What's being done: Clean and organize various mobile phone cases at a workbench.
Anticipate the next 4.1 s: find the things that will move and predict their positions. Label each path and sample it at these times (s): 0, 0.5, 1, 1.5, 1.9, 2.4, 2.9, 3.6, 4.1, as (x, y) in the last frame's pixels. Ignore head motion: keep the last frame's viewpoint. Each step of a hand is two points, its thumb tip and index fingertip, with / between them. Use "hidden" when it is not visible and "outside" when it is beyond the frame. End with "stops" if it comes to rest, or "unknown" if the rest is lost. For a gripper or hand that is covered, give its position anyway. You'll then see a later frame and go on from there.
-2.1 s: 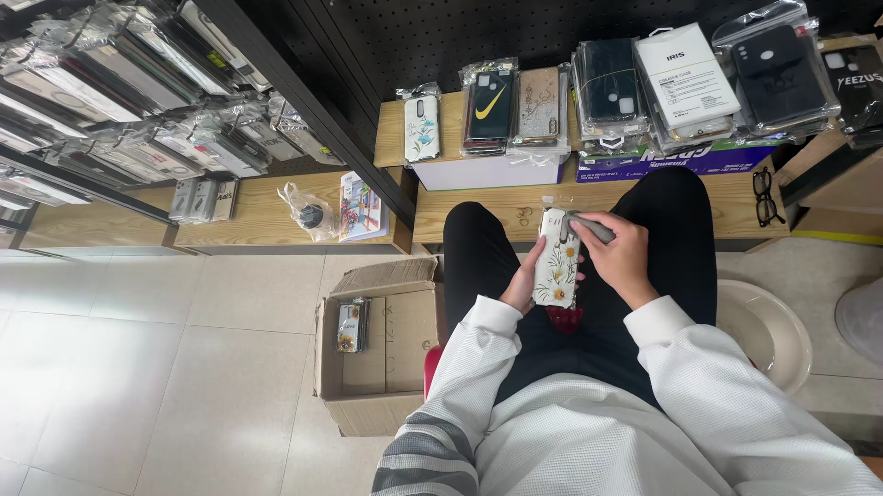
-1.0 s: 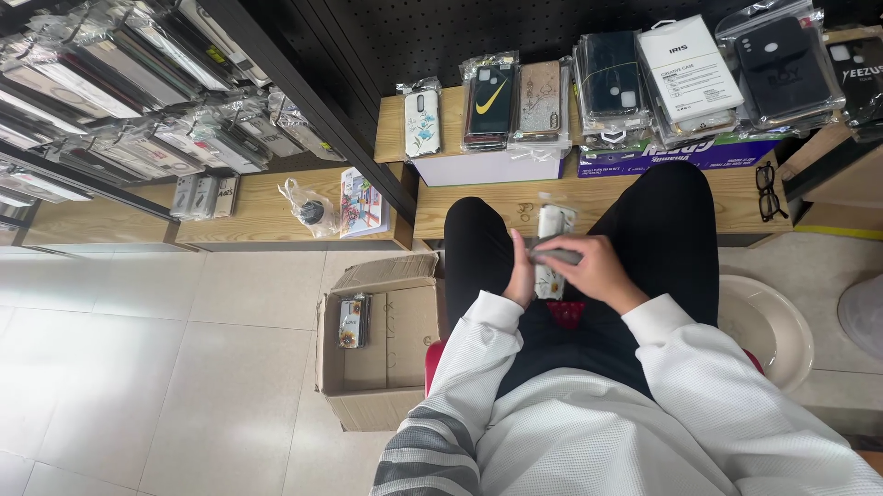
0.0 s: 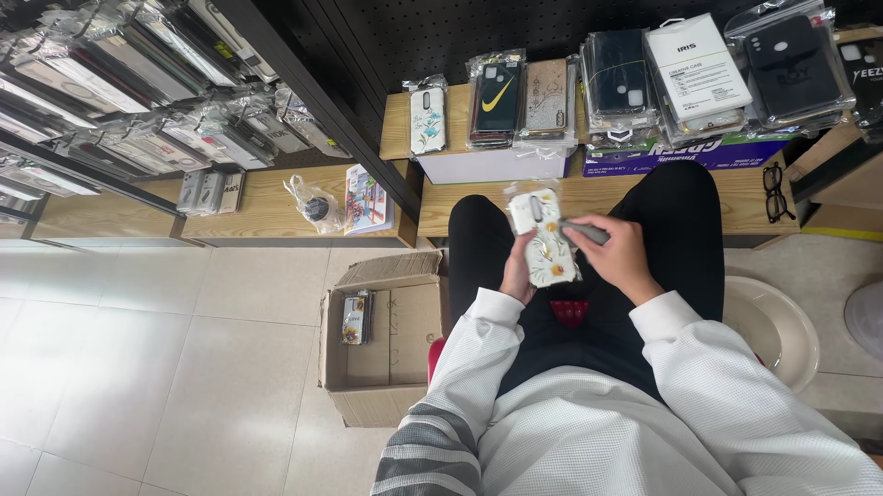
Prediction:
white phone case with yellow daisies: (544, 238) (573, 258) (573, 258) (575, 256) (563, 249) (537, 237) (535, 237) (536, 237) (564, 251)
grey cleaning cloth: (586, 231) (598, 218) (599, 217) (609, 211) (590, 224) (578, 235) (579, 237) (577, 239) (599, 219)
left hand: (532, 230)/(547, 231) (589, 261)/(573, 239) (586, 264)/(575, 238) (585, 262)/(577, 238) (562, 250)/(562, 231) (535, 234)/(533, 226) (531, 234)/(532, 227) (534, 233)/(531, 225) (565, 251)/(564, 240)
right hand: (568, 232)/(569, 224) (578, 213)/(581, 209) (582, 212)/(582, 208) (594, 208)/(593, 205) (573, 224)/(574, 218) (561, 239)/(562, 229) (560, 242)/(560, 233) (561, 245)/(561, 236) (580, 218)/(580, 212)

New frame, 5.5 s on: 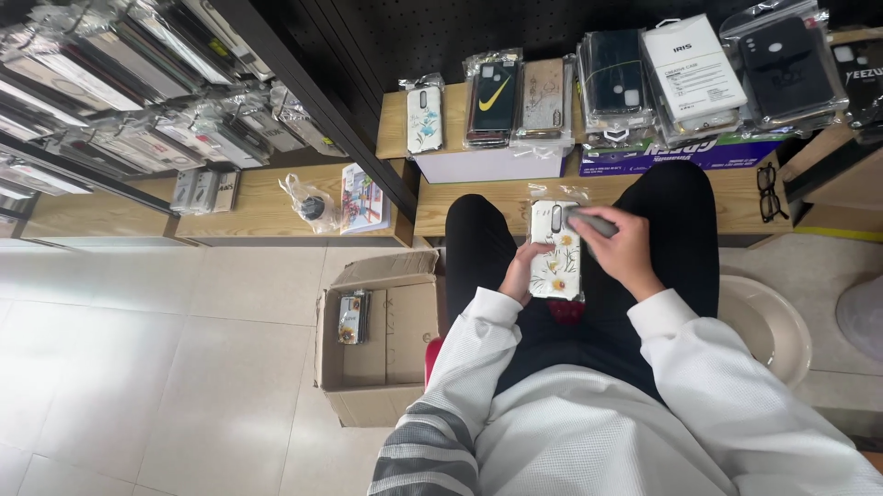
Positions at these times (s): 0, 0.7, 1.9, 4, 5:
white phone case with yellow daisies: (556, 249) (557, 248) (480, 214) (389, 313) (382, 331)
grey cleaning cloth: (593, 222) (605, 214) (584, 246) (664, 301) (555, 281)
left hand: (553, 250)/(552, 244) (548, 245)/(556, 248) (463, 217)/(472, 209) (397, 323)/(386, 314) (396, 238)/(396, 236)
right hand: (572, 221)/(575, 214) (582, 210)/(588, 204) (567, 242)/(573, 229) (656, 286)/(658, 280) (551, 272)/(553, 263)

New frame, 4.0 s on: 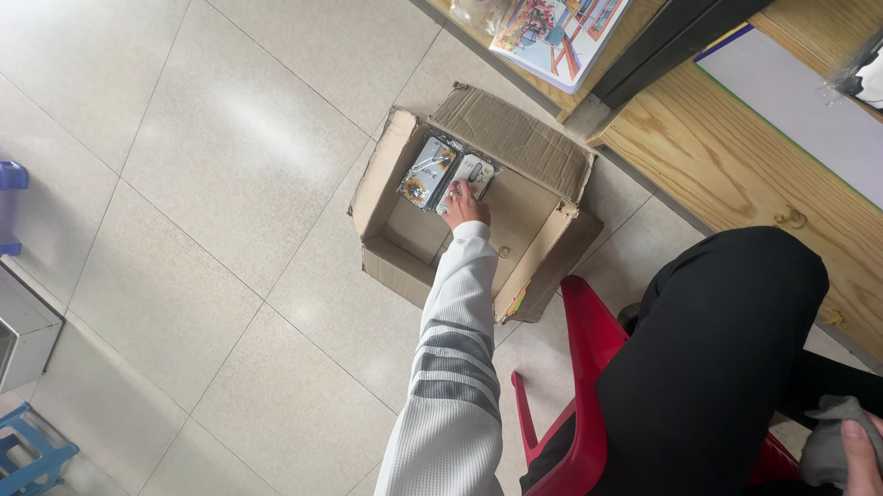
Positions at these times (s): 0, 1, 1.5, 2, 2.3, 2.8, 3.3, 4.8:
white phone case with yellow daisies: (469, 180) (446, 194) stops
white phone case with blue flowers: (869, 76) (869, 76) (869, 76) outside outside outside outside outside
grey cleaning cloth: (836, 441) (807, 428) (859, 451) outside outside outside outside outside
left hand: (476, 207)/(468, 187) (618, 181)/(616, 174) outside/(815, 23) outside outside outside/(854, 420) outside outside
right hand: (850, 426)/(850, 410) (811, 411)/(826, 398) (860, 434)/(875, 418) outside outside outside outside outside

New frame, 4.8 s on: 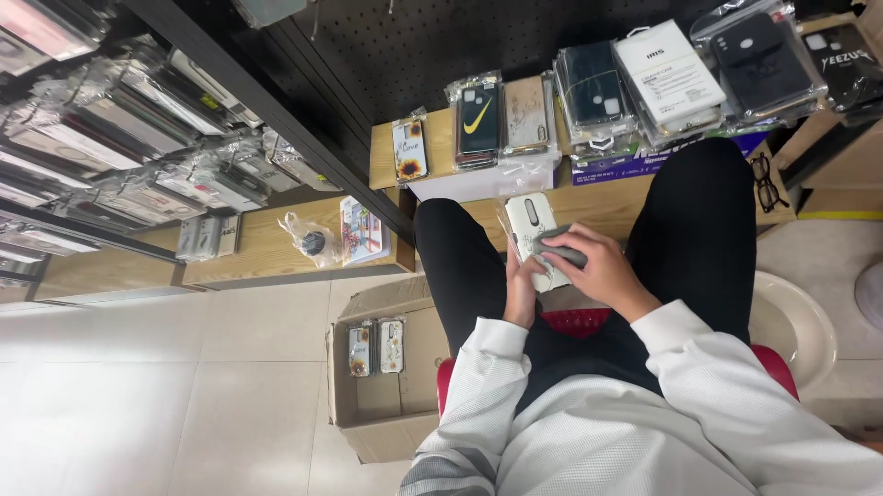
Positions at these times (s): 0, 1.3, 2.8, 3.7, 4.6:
white phone case with blue flowers: (539, 241) (551, 248) (559, 255) (543, 247) (561, 262)
grey cleaning cloth: (563, 251) (581, 235) (578, 240) (560, 256) (586, 233)
left hand: (544, 276)/(517, 227) (546, 278)/(540, 235) (524, 239)/(560, 239) (504, 235)/(537, 228) (524, 239)/(565, 236)
right hand: (547, 254)/(546, 246) (562, 237)/(563, 224) (558, 237)/(559, 230) (540, 256)/(539, 253) (564, 229)/(565, 225)

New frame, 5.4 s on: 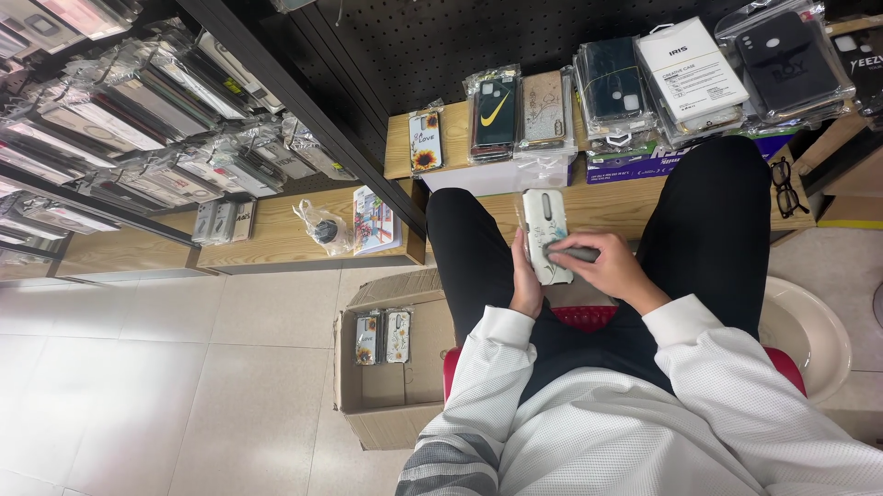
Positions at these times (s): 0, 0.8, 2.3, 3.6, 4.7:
white phone case with blue flowers: (548, 237) (523, 229) (572, 242) (588, 257) (580, 254)
grey cleaning cloth: (574, 252) (569, 257) (601, 228) (612, 221) (601, 230)
left hand: (516, 227)/(535, 221) (501, 228)/(514, 222) (571, 254)/(567, 232) (591, 271)/(591, 245) (583, 265)/(580, 236)
right hand: (555, 258)/(551, 255) (551, 259)/(547, 255) (581, 224)/(580, 220) (591, 214)/(592, 211) (577, 223)/(577, 221)

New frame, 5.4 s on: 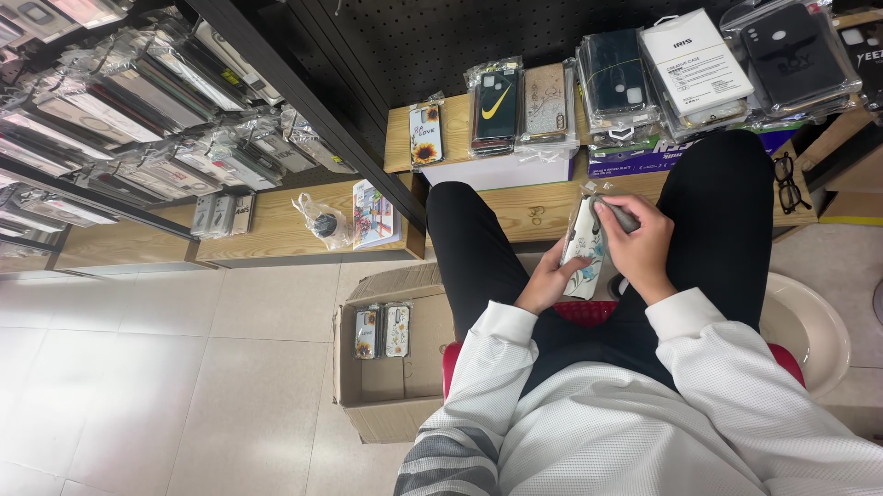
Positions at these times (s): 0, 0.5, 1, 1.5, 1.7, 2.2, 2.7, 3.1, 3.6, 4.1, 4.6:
white phone case with blue flowers: (585, 249) (583, 243) (564, 234) (575, 240) (542, 228) (570, 239) (552, 228) (541, 229) (528, 226) (525, 224) (564, 230)
grey cleaning cloth: (618, 215) (615, 214) (602, 222) (620, 213) (590, 230) (615, 214) (594, 225) (577, 244) (565, 255) (564, 257) (599, 222)
left hand: (585, 263)/(587, 237) (583, 260)/(581, 229) (565, 248)/(557, 223) (571, 256)/(563, 225) (542, 240)/(526, 217) (565, 250)/(558, 221) (543, 235)/(538, 220) (508, 220)/(532, 213) (498, 224)/(529, 208) (498, 225)/(521, 206) (551, 230)/(554, 220)
right hand: (599, 206)/(601, 203) (593, 205)/(594, 203) (582, 218)/(582, 211) (600, 206)/(602, 200) (569, 231)/(569, 223) (592, 207)/(595, 201) (575, 225)/(575, 215) (558, 247)/(555, 240) (547, 264)/(543, 259) (544, 265)/(541, 260) (577, 218)/(577, 211)

